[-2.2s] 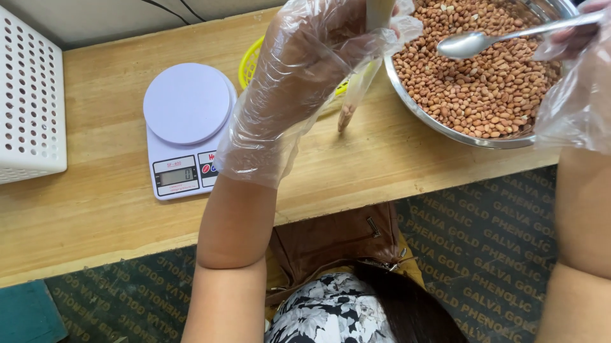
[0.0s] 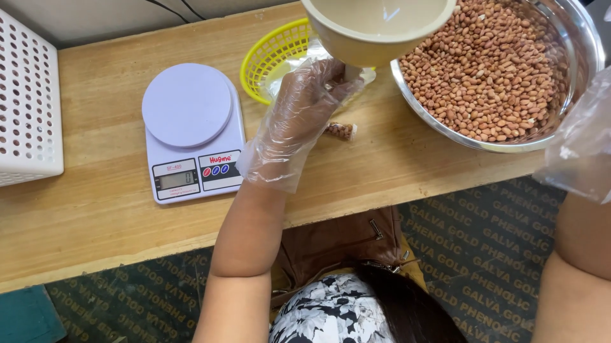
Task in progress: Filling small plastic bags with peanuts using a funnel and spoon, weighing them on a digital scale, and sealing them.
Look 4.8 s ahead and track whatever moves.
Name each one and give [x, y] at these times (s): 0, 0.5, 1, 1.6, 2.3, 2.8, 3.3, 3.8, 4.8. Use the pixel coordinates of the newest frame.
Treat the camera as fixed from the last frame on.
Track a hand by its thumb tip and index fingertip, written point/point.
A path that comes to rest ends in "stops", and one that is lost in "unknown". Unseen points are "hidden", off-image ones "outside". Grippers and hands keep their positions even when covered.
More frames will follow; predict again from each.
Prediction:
beige plastic funnel: [374, 24] [371, 17] [365, 6] outside [329, 7] [343, 11] [367, 20] [379, 19] [374, 28]
metal spoon: hidden hidden [475, 65] [469, 68] [488, 67] [491, 61] [539, 15] outside outside
narrow clear plastic bag of peanuts: [334, 128] [353, 109] [341, 99] [340, 126] [321, 125] [323, 126] [325, 130] [329, 134] [331, 136]
left hand: [355, 82]/[362, 76] [376, 42]/[373, 13] [380, 44]/[385, 20] [373, 45]/[371, 18] [340, 72]/[333, 31] [340, 77]/[341, 47] [344, 76]/[330, 94] [353, 84]/[354, 77] [353, 92]/[356, 70]

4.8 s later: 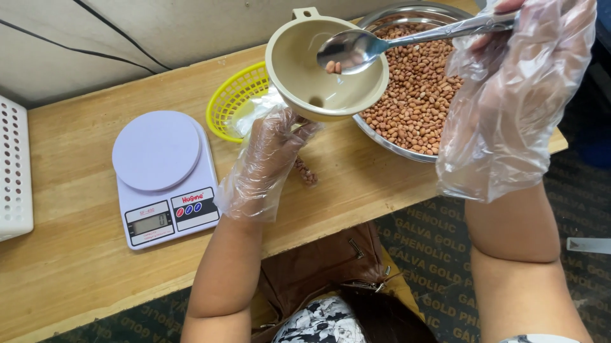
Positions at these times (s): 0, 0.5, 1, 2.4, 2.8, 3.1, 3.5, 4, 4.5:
beige plastic funnel: [327, 69] [322, 63] [278, 34] [301, 39] [312, 39] [294, 38] [295, 38] [292, 44] [291, 49]
metal spoon: [406, 40] [472, 20] [430, 93] [395, 114] [395, 114] [395, 114] [407, 109] [416, 86] [423, 78]
narrow clear plastic bag of peanuts: [301, 166] [302, 163] [311, 156] [297, 128] [303, 129] [301, 128] [302, 130] [301, 132] [298, 133]
left hand: [316, 124]/[316, 105] [319, 124]/[318, 104] [317, 100]/[320, 70] [296, 70]/[294, 36] [325, 64]/[312, 75] [304, 75]/[305, 76] [304, 83]/[308, 72] [301, 87]/[301, 89] [298, 89]/[289, 103]
right hand: outside/[522, 11] [603, 20]/[560, 25] [462, 87]/[471, 89] unknown

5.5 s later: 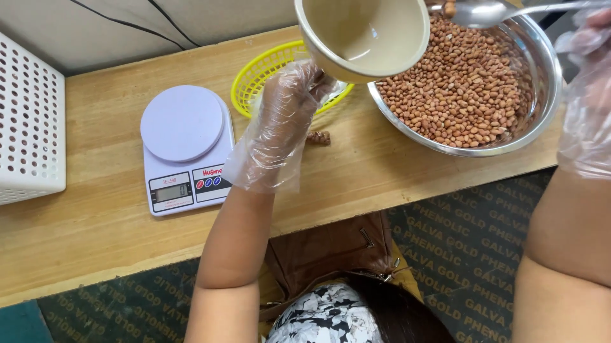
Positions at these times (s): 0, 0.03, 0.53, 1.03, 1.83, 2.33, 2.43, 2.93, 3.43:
beige plastic funnel: [361, 33] [362, 33] [383, 36] [353, 26] [349, 11] [371, 14] [370, 17] [374, 16] [377, 17]
metal spoon: [530, 10] [527, 5] [464, 1] [459, 36] [453, 80] [460, 83] stops
narrow clear plastic bag of peanuts: [314, 137] [315, 137] [332, 131] [330, 133] [335, 104] [354, 93] [353, 97] [357, 94] [359, 107]
left hand: [331, 80]/[322, 88] [333, 80]/[321, 91] [356, 85]/[354, 95] [356, 93]/[360, 76] [367, 27]/[370, 17] [389, 36]/[378, 40] [387, 35]/[385, 31] [396, 31]/[387, 28] [397, 29]/[395, 32]
right hand: [591, 17]/outside [595, 25]/[609, 26] outside/[566, 6] unknown

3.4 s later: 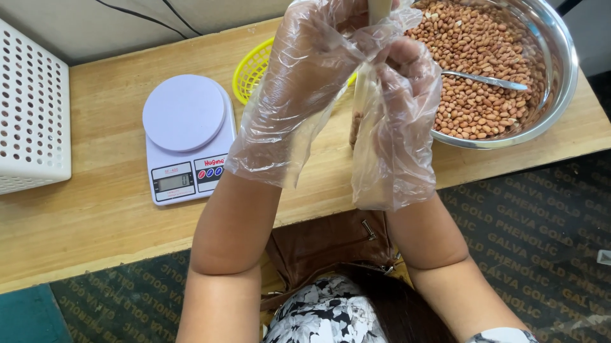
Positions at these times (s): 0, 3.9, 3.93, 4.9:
beige plastic funnel: [380, 8] [459, 39] stops
narrow clear plastic bag of peanuts: [360, 103] [162, 97] [160, 97] [145, 115]
right hand: [376, 55]/[374, 50] [449, 92]/[501, 62] [451, 94]/[505, 64] unknown

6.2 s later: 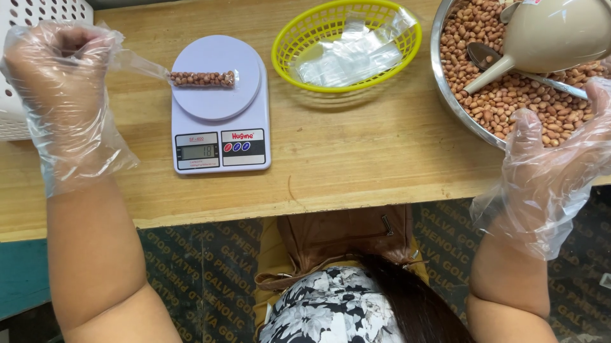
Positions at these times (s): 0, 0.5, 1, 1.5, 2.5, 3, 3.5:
narrow clear plastic bag of peanuts: [174, 76] [173, 76] [173, 76] [175, 77] [298, 66] [326, 91] [354, 104]
left hand: [108, 46]/[108, 35] [88, 43]/[69, 16] [111, 40]/[80, 23] [149, 46]/[100, 11] unknown
right hand: [526, 111]/[607, 88] [533, 108]/outside [529, 113]/outside [458, 125]/[532, 82] [290, 10]/outside unknown

